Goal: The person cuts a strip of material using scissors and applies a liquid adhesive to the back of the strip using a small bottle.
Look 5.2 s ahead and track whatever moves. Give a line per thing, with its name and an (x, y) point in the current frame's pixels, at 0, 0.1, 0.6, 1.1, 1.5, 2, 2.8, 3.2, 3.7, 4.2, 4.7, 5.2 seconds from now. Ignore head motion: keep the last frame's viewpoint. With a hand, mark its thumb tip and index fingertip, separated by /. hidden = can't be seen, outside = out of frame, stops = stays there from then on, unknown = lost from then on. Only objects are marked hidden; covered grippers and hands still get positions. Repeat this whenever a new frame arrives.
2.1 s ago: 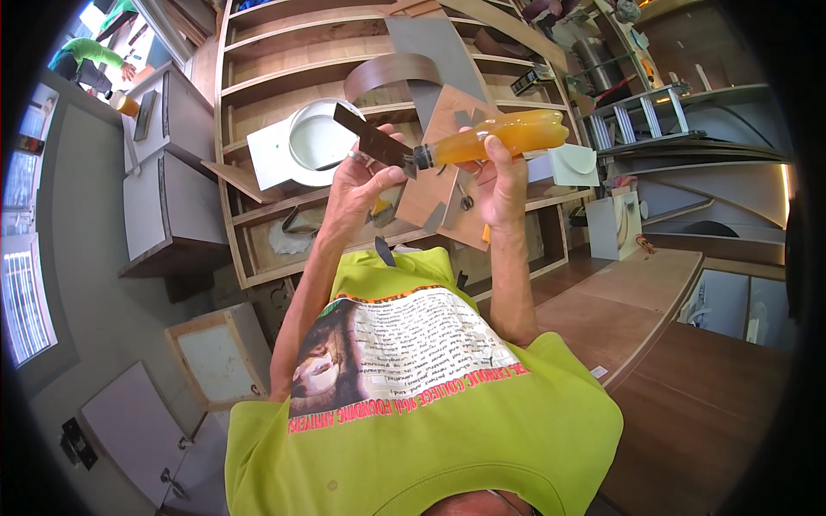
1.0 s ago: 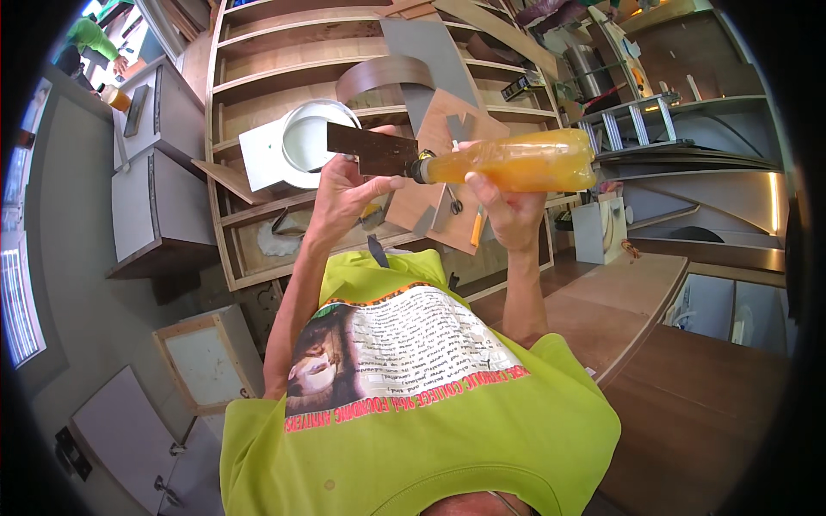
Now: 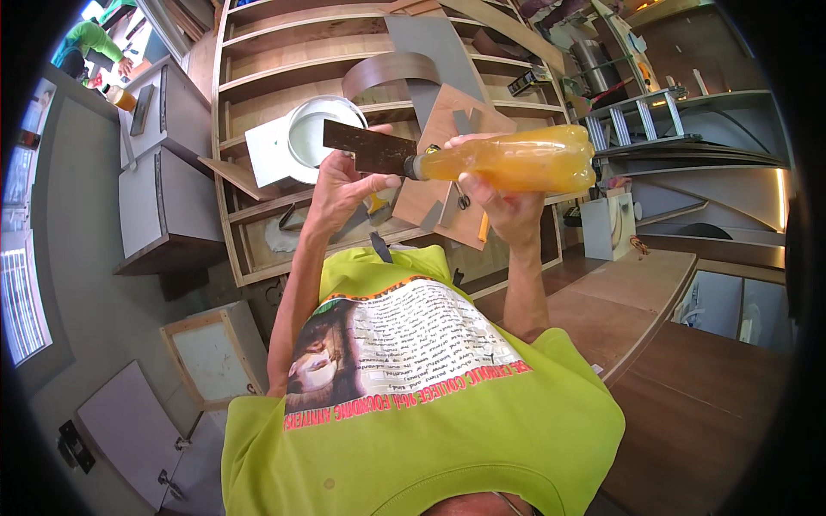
plastic bottle of amber adhesive: (511, 161) (510, 165) (527, 152) (413, 133) (314, 142) (187, 211) (166, 292) (183, 309) (184, 317) (274, 242) (367, 231) (410, 226)
dark brown laminate piece: (369, 147) (369, 146) (366, 140) (182, 225) (122, 379) outside outside outside hidden hidden hidden hidden
left hand: (398, 183)/(387, 132) (397, 181)/(385, 131) (381, 175)/(373, 135) (192, 244)/(180, 204) (137, 390)/(120, 367) outside outside outside (205, 494)/(187, 477) (267, 243)/(255, 213) (369, 212)/(361, 184) (442, 226)/(436, 200)
right hand: (461, 178)/(462, 154) (459, 181)/(460, 157) (493, 162)/(490, 139) (430, 118)/(405, 119) (321, 122)/(297, 130) (180, 192)/(173, 205) (152, 267)/(154, 273) (172, 298)/(178, 305) (177, 306)/(179, 318) (279, 229)/(261, 240) (397, 216)/(363, 240) (497, 217)/(473, 230)

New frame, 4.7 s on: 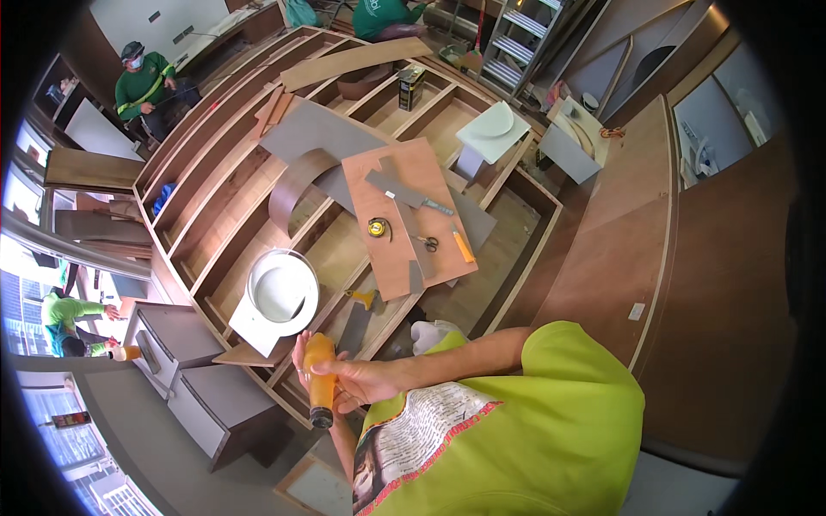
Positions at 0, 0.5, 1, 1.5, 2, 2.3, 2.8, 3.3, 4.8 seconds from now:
plastic bottle of amber adhesive: (320, 374) (357, 342) (372, 275) (426, 264) (424, 353) (368, 393) (335, 311) (388, 275) (467, 152)
left hand: (321, 352)/(304, 334) (385, 319)/(366, 302) (410, 269)/(384, 252) (448, 241)/(416, 242) (425, 315)/(396, 332) (375, 353)/(355, 361) (364, 283)/(342, 283) (417, 262)/(399, 256) (509, 176)/(495, 169)
right hand: (317, 364)/(313, 389) (398, 301)/(392, 322) (524, 208)/(516, 224) (545, 165)/(539, 163) (505, 217)/(499, 218) (511, 236)/(508, 240) (511, 263)/(508, 265) (522, 277)/(522, 283) (602, 124)/(601, 122)

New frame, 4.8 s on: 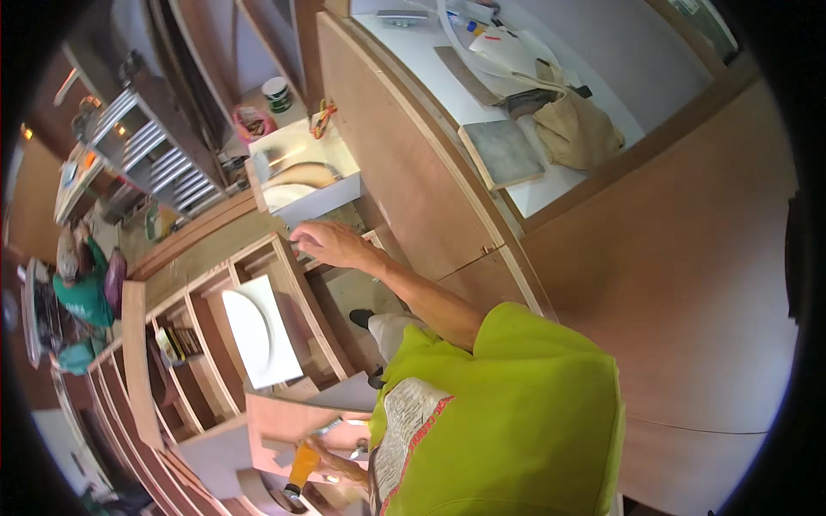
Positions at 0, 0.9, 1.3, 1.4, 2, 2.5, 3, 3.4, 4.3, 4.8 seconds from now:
plastic bottle of amber adhesive: (302, 467) (305, 355) (313, 430) (322, 441) (400, 508) (395, 506) outside outside outside outside
long white laminate strip: hidden hidden hidden hidden (286, 456) (338, 494) (357, 490) (356, 450) (355, 469) (355, 469)
short white laminate strip with grey back: (387, 465) (387, 465) (387, 465) (387, 465) (387, 465) (387, 465) (387, 465) (387, 465) (383, 481) (358, 468)
left hand: (334, 414)/(318, 415) (314, 344)/(294, 348) (316, 417)/(306, 423) (327, 430)/(319, 436) (391, 492)/(382, 503) (389, 499)/(384, 510) outside outside (421, 512)/(416, 515) (425, 511)/(420, 514)
right hand: (304, 241)/(299, 233) (412, 62)/(414, 56) (348, 73)/(347, 64) (321, 94)/(320, 84) (266, 437)/(255, 427) (317, 493)/(314, 491) (341, 484)/(339, 482) (346, 436)/(338, 430) (382, 469)/(377, 468) (360, 452)/(359, 448)

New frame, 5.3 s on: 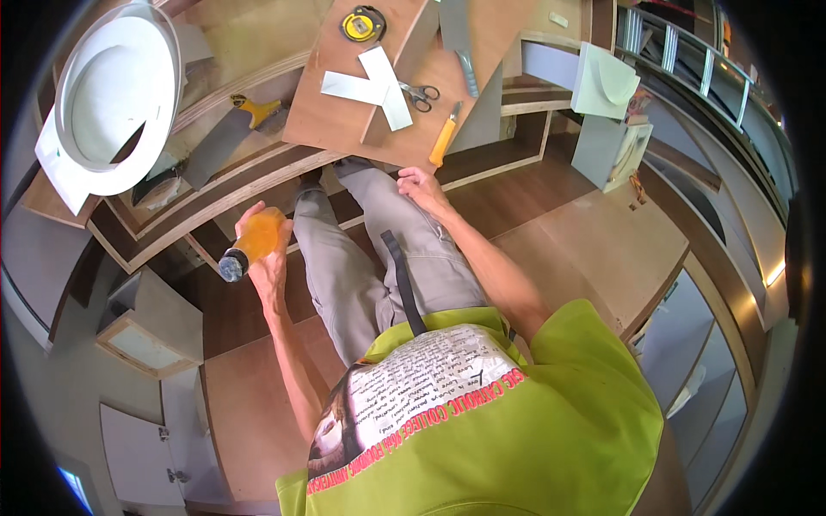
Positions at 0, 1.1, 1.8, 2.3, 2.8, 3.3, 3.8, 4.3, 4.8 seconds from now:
plastic bottle of amber adhesive: (256, 240) (293, 196) (277, 219) (291, 212) (204, 288) (166, 365) (158, 359) (156, 350) (144, 368)
small laminate scrap glue spreader: outside outside (443, 3) (323, 81) (215, 204) (165, 300) (157, 284) (131, 304) (110, 368)
left hand: (289, 218)/(263, 201) (323, 191)/(293, 169) (309, 210)/(279, 195) (310, 216)/(277, 208) (217, 291)/(199, 283) (164, 358)/(158, 358) (150, 350)/(151, 351) (157, 344)/(155, 348) (148, 365)/(138, 371)
right hand: (401, 179)/(403, 173) (420, 116)/(420, 112) (444, 3)/(446, 2) (351, 105)/(345, 94) (291, 200)/(293, 188) (170, 278)/(171, 271) (163, 263)/(163, 257) (133, 280)/(139, 275) (110, 349)/(114, 344)

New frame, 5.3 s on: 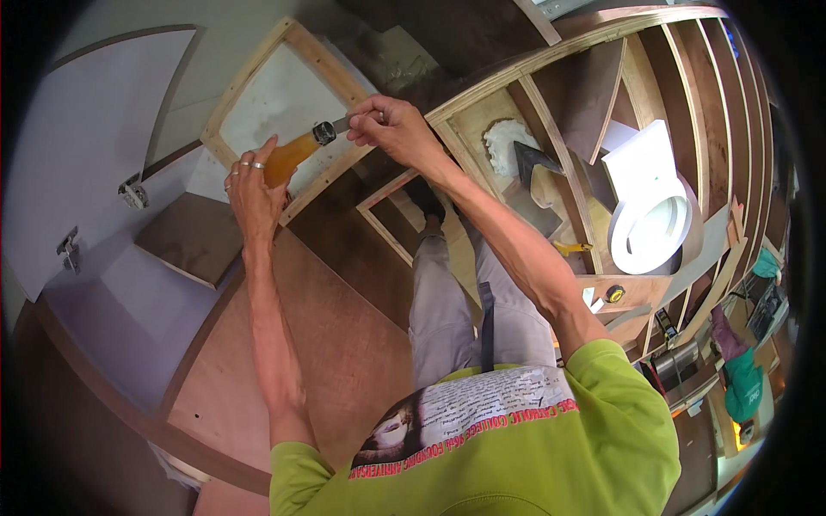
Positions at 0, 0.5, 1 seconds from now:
left hand: (292, 169)/(274, 138) (285, 165)/(270, 133) (264, 175)/(264, 132)

